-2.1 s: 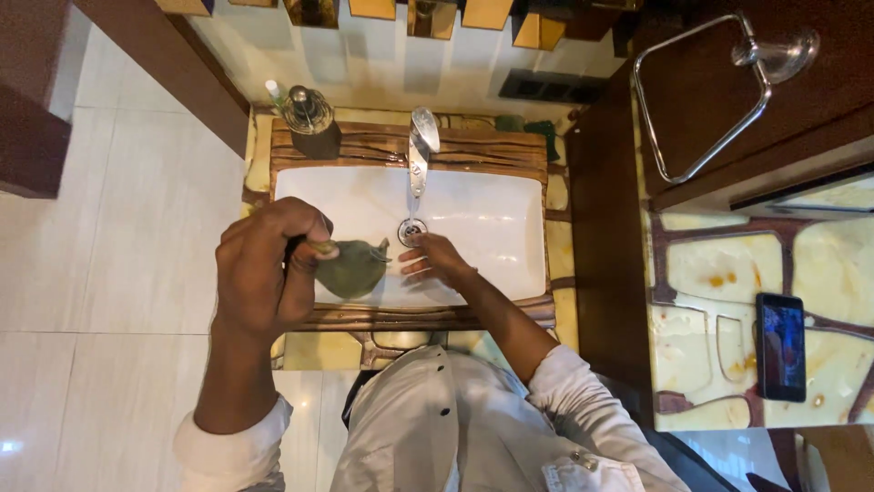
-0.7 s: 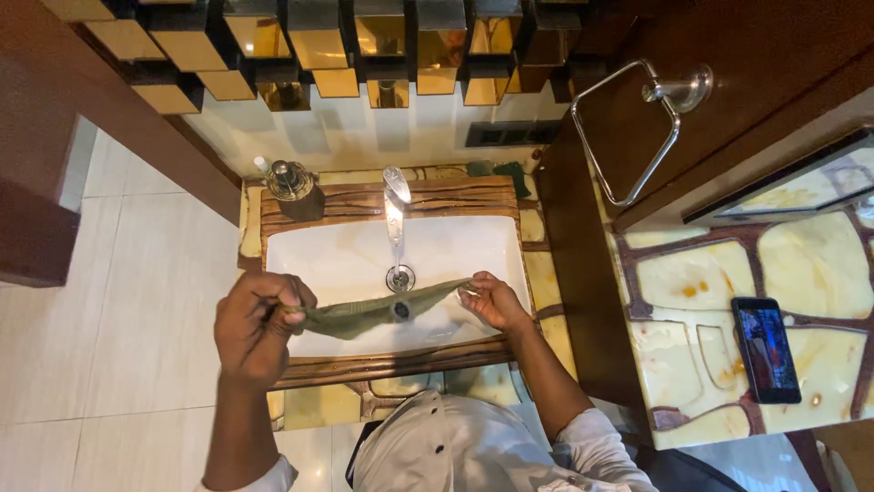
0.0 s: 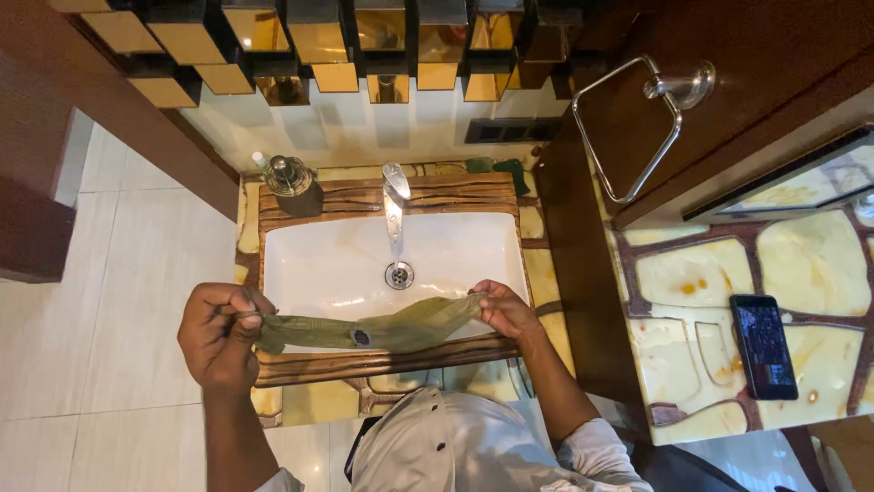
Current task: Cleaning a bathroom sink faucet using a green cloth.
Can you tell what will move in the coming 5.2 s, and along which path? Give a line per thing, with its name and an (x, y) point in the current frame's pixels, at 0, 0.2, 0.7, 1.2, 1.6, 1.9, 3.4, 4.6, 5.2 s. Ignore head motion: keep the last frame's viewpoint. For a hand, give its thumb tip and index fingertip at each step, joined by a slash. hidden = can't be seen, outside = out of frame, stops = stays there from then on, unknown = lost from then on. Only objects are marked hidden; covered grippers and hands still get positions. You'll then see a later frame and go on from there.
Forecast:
green cloth: (376, 331) (377, 329) (396, 315) (373, 324) (365, 305) (353, 282) (395, 273) (407, 292) (390, 287)
left hand: (254, 308)/(244, 307) (253, 306)/(241, 306) (304, 311)/(295, 308) (264, 304)/(256, 302) (230, 286)/(221, 290) (202, 275)/(187, 283) (409, 296)/(419, 277) (374, 285)/(376, 265) (345, 284)/(367, 276)
right hand: (480, 300)/(480, 288) (485, 299)/(481, 290) (489, 281)/(489, 280) (480, 305)/(479, 301) (501, 276)/(500, 265) (525, 259)/(515, 253) (425, 293)/(421, 269) (457, 272)/(447, 266) (451, 271)/(444, 255)

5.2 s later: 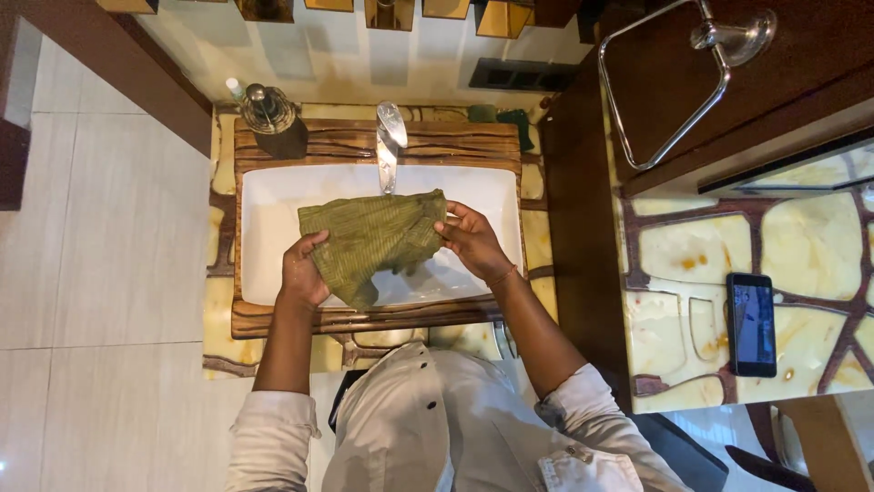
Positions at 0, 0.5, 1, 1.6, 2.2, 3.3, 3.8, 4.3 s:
green cloth: (373, 239) (378, 235) (415, 235) (415, 251) (400, 221) (425, 190) (408, 241) (421, 245)
left hand: (323, 234)/(347, 226) (329, 229)/(343, 220) (371, 240)/(356, 227) (400, 234)/(402, 228) (281, 220)/(287, 212) (270, 227)/(255, 223) (372, 220)/(368, 207) (392, 241)/(378, 238)
right hand: (439, 225)/(431, 207) (447, 223)/(440, 215) (431, 235)/(433, 221) (428, 245)/(425, 224) (528, 203)/(522, 192) (571, 135)/(579, 131) (481, 237)/(495, 201) (424, 224)/(427, 216)

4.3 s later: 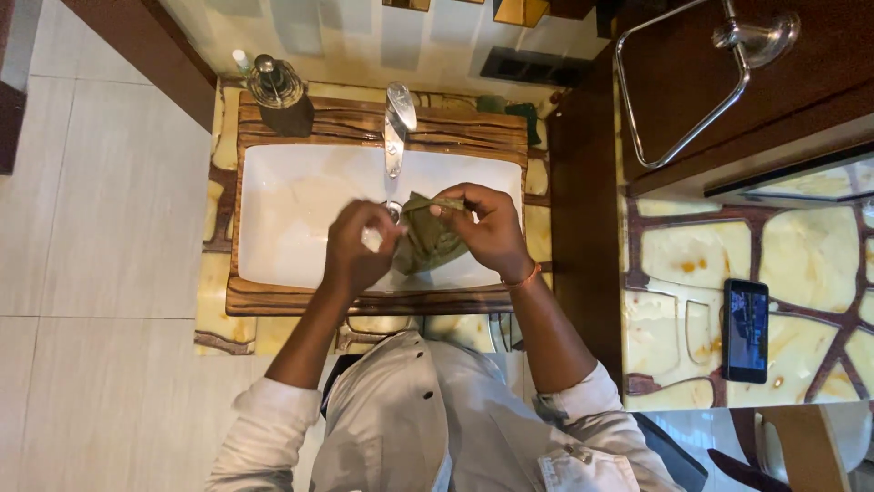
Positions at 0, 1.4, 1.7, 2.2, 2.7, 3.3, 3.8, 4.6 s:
green cloth: (430, 235) (476, 242) (466, 238) (438, 193) (455, 191) (472, 196) (442, 218) (491, 199)
left hand: (401, 228)/(387, 224) (447, 258)/(449, 243) (429, 244)/(427, 233) (342, 182)/(361, 172) (378, 220)/(383, 209) (433, 193)/(451, 183) (423, 184)/(421, 152) (346, 219)/(346, 220)
right hand: (435, 214)/(438, 206) (535, 220)/(519, 225) (534, 211)/(519, 222) (551, 180)/(544, 160) (577, 146)/(585, 138) (485, 210)/(496, 147) (455, 191)/(473, 187) (613, 108)/(615, 147)

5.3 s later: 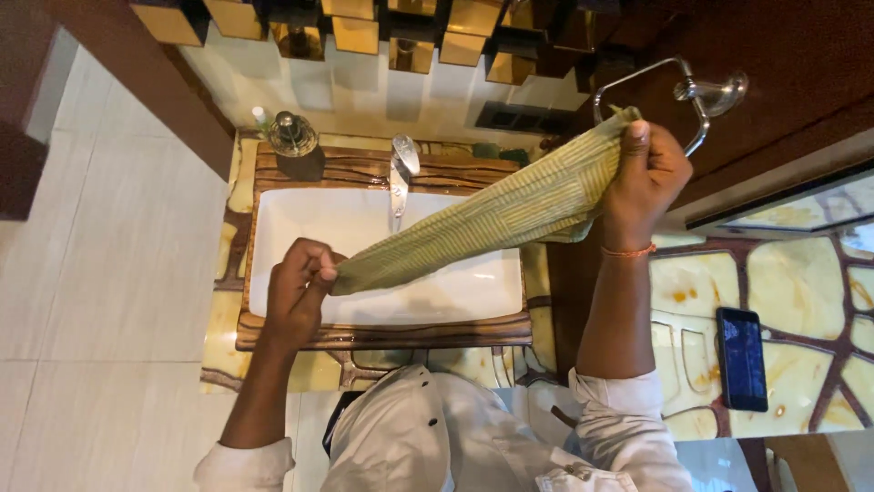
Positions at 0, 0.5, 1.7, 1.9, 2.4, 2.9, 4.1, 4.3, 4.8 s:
green cloth: (485, 219) (449, 217) (382, 257) (385, 262) (395, 265) (406, 262) (374, 358) (354, 345) (379, 330)
left hand: (333, 267)/(329, 265) (297, 320)/(288, 304) (159, 403)/(166, 395) (149, 406)/(146, 387) (163, 401)/(155, 397) (169, 367)/(171, 361) (327, 298)/(334, 288) (327, 301)/(335, 284) (338, 323)/(315, 284)
right hand: (637, 126)/(620, 142) (567, 116)/(565, 124) (517, 126)/(523, 135) (531, 125)/(527, 143) (546, 132)/(541, 143) (554, 141)/(552, 156) (331, 296)/(330, 290) (329, 305)/(324, 297) (365, 289)/(356, 283)

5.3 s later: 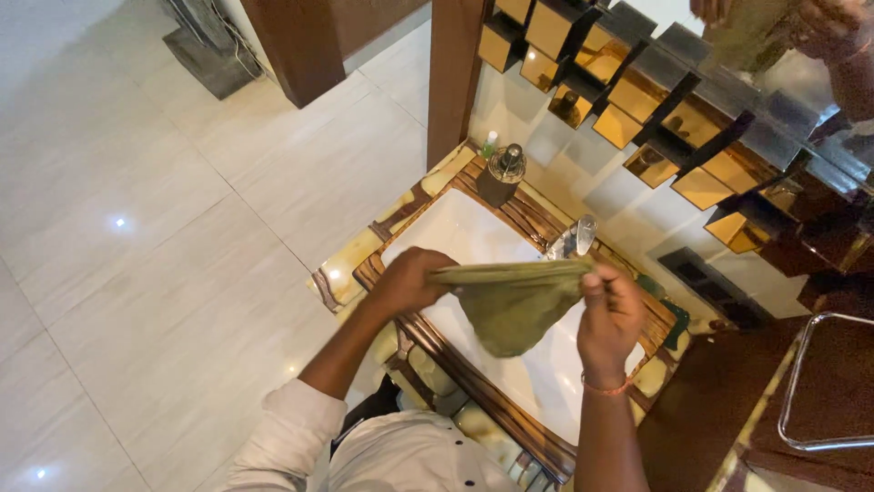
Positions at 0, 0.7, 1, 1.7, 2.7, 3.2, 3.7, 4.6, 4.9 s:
green cloth: (513, 301) (510, 302) (468, 336) (508, 291) (475, 295) (480, 293) (477, 304) (488, 284) (508, 283)
left hand: (453, 290)/(460, 281) (502, 305)/(506, 293) (495, 311)/(479, 296) (454, 261)/(456, 258) (449, 300)/(444, 232) (441, 298)/(455, 260) (436, 294)/(439, 274) (475, 267)/(467, 254) (520, 254)/(513, 262)
right hand: (588, 278)/(585, 272) (500, 324)/(520, 273) (505, 309)/(504, 300) (582, 280)/(594, 275) (514, 331)/(538, 272) (499, 321)/(521, 273) (507, 331)/(514, 304) (517, 277)/(510, 270) (523, 263)/(512, 256)

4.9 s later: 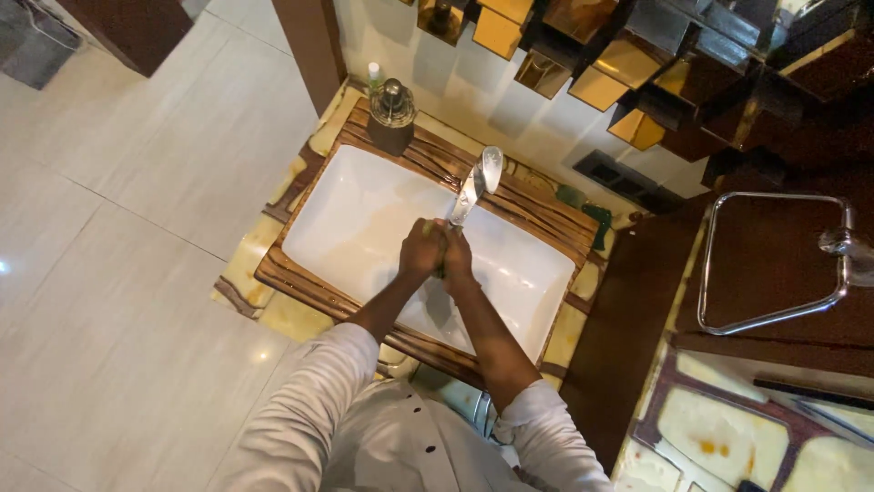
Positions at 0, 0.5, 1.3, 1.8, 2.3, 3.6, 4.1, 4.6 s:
green cloth: (438, 253) (448, 251) (464, 248) hidden hidden (459, 256) hidden hidden
left hand: (441, 222)/(438, 229) (453, 229)/(448, 231) (465, 222)/(457, 209) (467, 229)/(442, 195) (433, 226)/(443, 233) (443, 233)/(446, 234) (472, 245)/(457, 226) (485, 237)/(479, 207)
right hand: (449, 227)/(436, 222) (452, 229)/(443, 233) (481, 242)/(470, 219) (475, 217)/(450, 213) (446, 214)/(438, 234) (482, 231)/(465, 228) (482, 232)/(468, 235) (468, 237)/(457, 231)

